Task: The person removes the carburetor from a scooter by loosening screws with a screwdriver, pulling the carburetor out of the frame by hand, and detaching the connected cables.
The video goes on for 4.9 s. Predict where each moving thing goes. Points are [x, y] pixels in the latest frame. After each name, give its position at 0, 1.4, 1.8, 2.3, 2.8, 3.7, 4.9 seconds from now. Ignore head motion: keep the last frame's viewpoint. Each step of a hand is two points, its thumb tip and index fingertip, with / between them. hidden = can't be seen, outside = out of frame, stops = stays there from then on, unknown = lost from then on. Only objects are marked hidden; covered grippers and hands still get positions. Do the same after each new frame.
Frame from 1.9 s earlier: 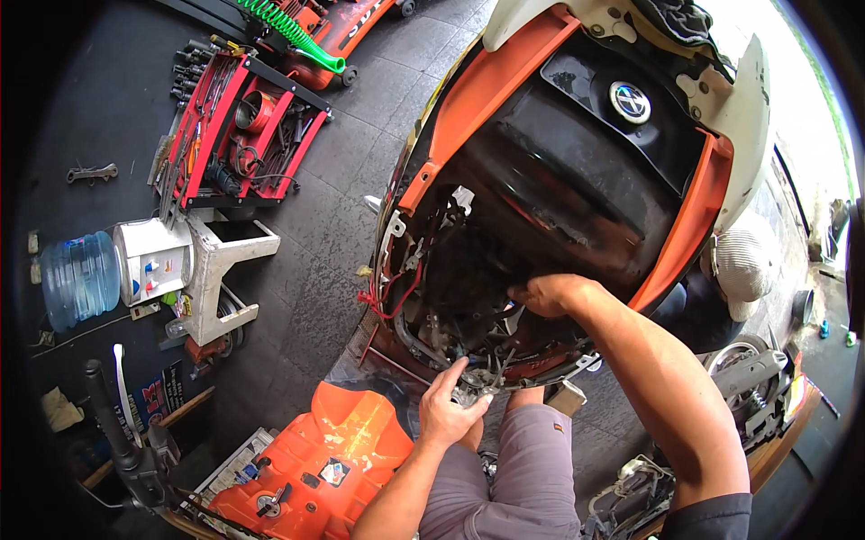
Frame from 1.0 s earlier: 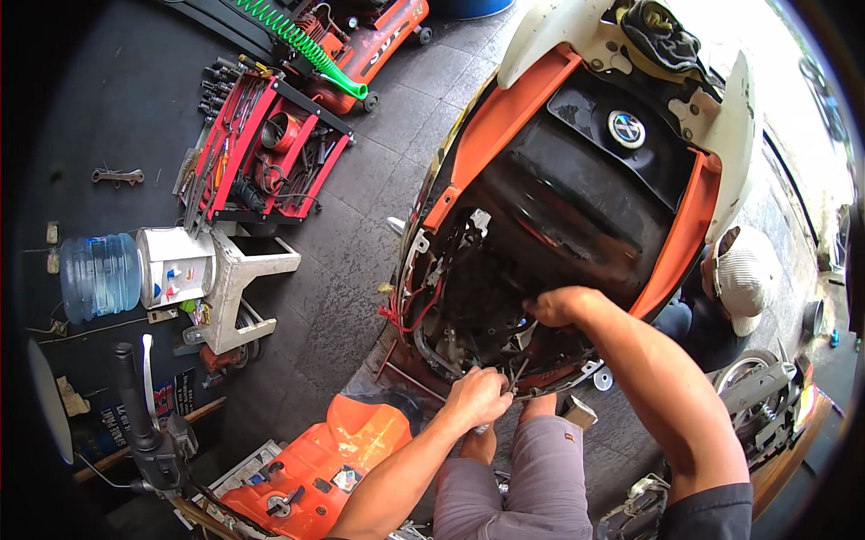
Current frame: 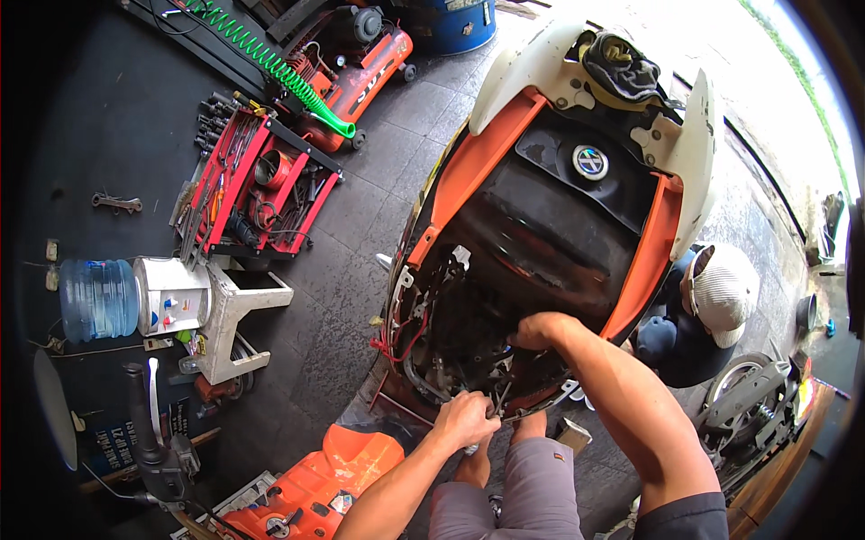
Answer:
right hand: [509, 338]/[522, 339] [502, 333]/[514, 339] [497, 337]/[515, 345] [495, 347]/[509, 350] [496, 340]/[508, 342] [504, 334]/[522, 335] [499, 336]/[514, 339]

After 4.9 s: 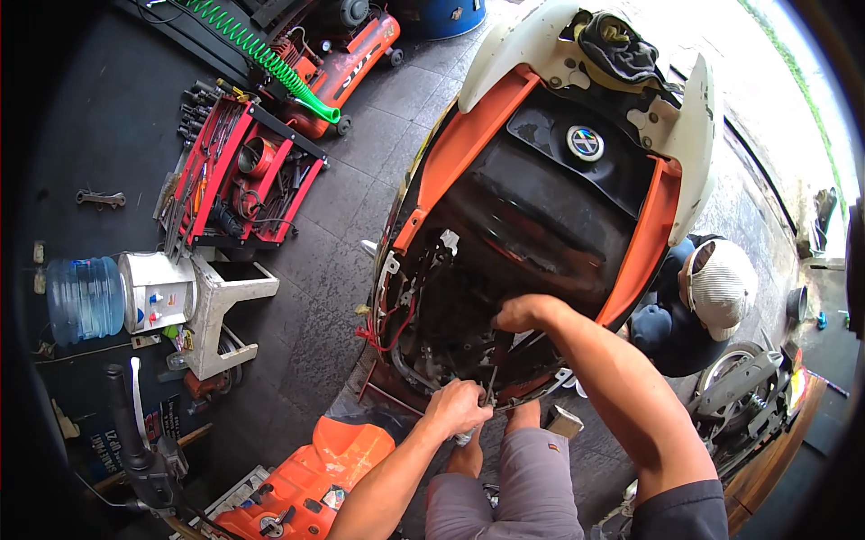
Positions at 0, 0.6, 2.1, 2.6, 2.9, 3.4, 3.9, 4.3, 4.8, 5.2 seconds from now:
silver metal carburetor: [469, 423] [468, 423] [454, 422] stops
left hand: [490, 408]/[479, 400] [486, 407]/[478, 400] [481, 406]/[469, 390] [480, 405]/[473, 395] [475, 405]/[466, 392] [479, 402]/[471, 393] [477, 404]/[463, 394] stops
right hand: [489, 324]/[504, 327] [485, 324]/[504, 329] [485, 327]/[486, 313] [500, 332]/[512, 315] [497, 327]/[509, 308] [505, 323]/[514, 304] [503, 324]/[515, 306] stops

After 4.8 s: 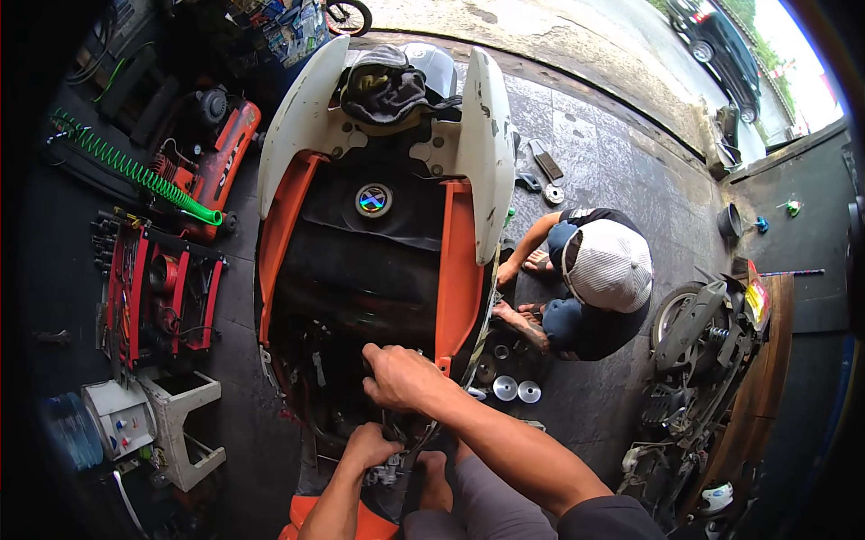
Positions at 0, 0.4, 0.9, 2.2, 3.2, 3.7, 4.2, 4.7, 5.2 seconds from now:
left hand: [401, 448]/[394, 440] [400, 446]/[392, 445] [384, 429]/[381, 425] [401, 429]/[401, 428] [384, 442]/[378, 441] [392, 450]/[377, 451] [390, 448]/[378, 449] [392, 460]/[378, 459] [395, 460]/[382, 459]
right hand: [370, 379]/[379, 364] [372, 379]/[380, 363] [379, 367]/[390, 353] [392, 366]/[409, 367] [411, 383]/[431, 372] [433, 397]/[420, 383] [437, 398]/[420, 386] [447, 414]/[440, 392] [441, 416]/[442, 398]

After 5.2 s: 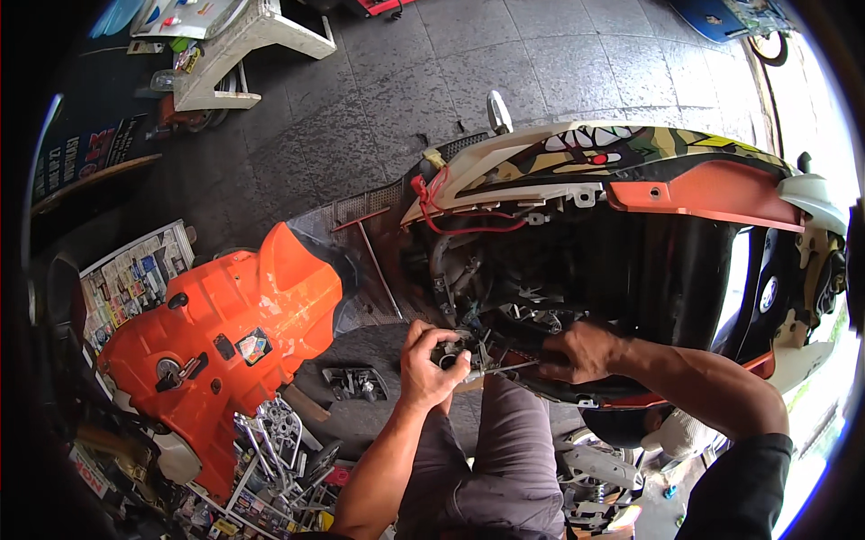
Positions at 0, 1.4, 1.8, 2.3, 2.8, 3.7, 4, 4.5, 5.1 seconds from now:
silver metal carburetor: [457, 356] [458, 353] [473, 364] [458, 368] [447, 362] [441, 357] [439, 355] [466, 341] [463, 342]
left hand: [465, 355]/[455, 339] [465, 349]/[452, 339] [523, 363]/[513, 353] [510, 367]/[499, 360] [504, 373]/[492, 359] [495, 372]/[482, 357] [489, 369]/[477, 353] [467, 363]/[459, 319] [468, 361]/[452, 329]
right hand: [544, 375]/[552, 356] [551, 377]/[553, 358] [552, 375]/[546, 347] [572, 301]/[574, 312] [577, 319]/[578, 334] [574, 316]/[572, 343] [568, 319]/[568, 342] [569, 313]/[580, 357] [570, 299]/[559, 317]

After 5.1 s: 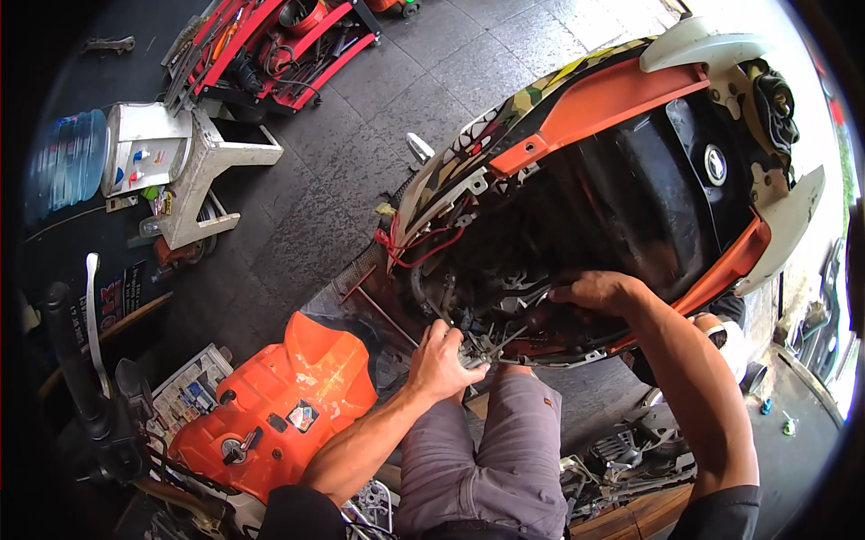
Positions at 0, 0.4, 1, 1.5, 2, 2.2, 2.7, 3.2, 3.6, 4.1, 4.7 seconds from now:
silver metal carburetor: [473, 350] [471, 352] [476, 347] [478, 345] [483, 345] [484, 347] [483, 346] [496, 340] [488, 350] [482, 345] [479, 343]
left hand: [484, 364]/[459, 343] [481, 367]/[457, 342] [484, 367]/[465, 338] [485, 365]/[467, 333] [488, 361]/[491, 333] [488, 362]/[490, 342] [491, 360]/[485, 343] [503, 352]/[490, 344] [500, 352]/[489, 345] [497, 348]/[485, 341] [493, 346]/[480, 339]
right hand: [545, 272]/[550, 293] [544, 289]/[544, 290] [551, 330]/[540, 313] [553, 327]/[536, 305] [544, 334]/[531, 320] [532, 334]/[531, 325] [527, 335]/[531, 325] [521, 342]/[521, 330] [548, 329]/[544, 307] [539, 332]/[538, 307] [533, 331]/[531, 304]

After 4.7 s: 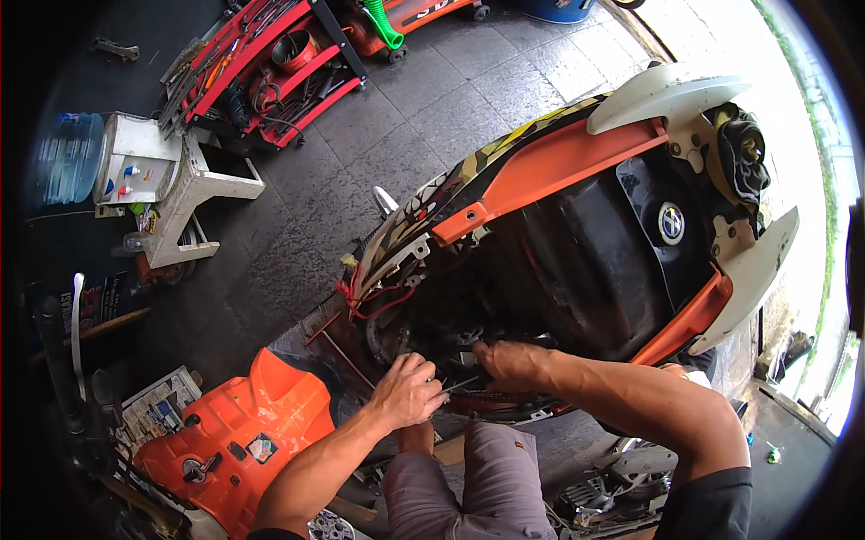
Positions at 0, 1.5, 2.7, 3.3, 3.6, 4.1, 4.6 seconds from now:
silver metal carburetor: [431, 394] [427, 396] [420, 400] [429, 394] [430, 394] [429, 399] [411, 392]
left hand: [446, 398]/[433, 391] [445, 396]/[432, 389] [436, 395]/[427, 387] [441, 405]/[430, 385] [441, 403]/[431, 389] [438, 398]/[431, 388] [435, 383]/[435, 376]
right hand: [486, 386]/[486, 359] [496, 386]/[491, 361] [482, 377]/[470, 355] [469, 383]/[472, 374] [464, 397]/[465, 379] [454, 399]/[464, 389] [427, 395]/[441, 383]

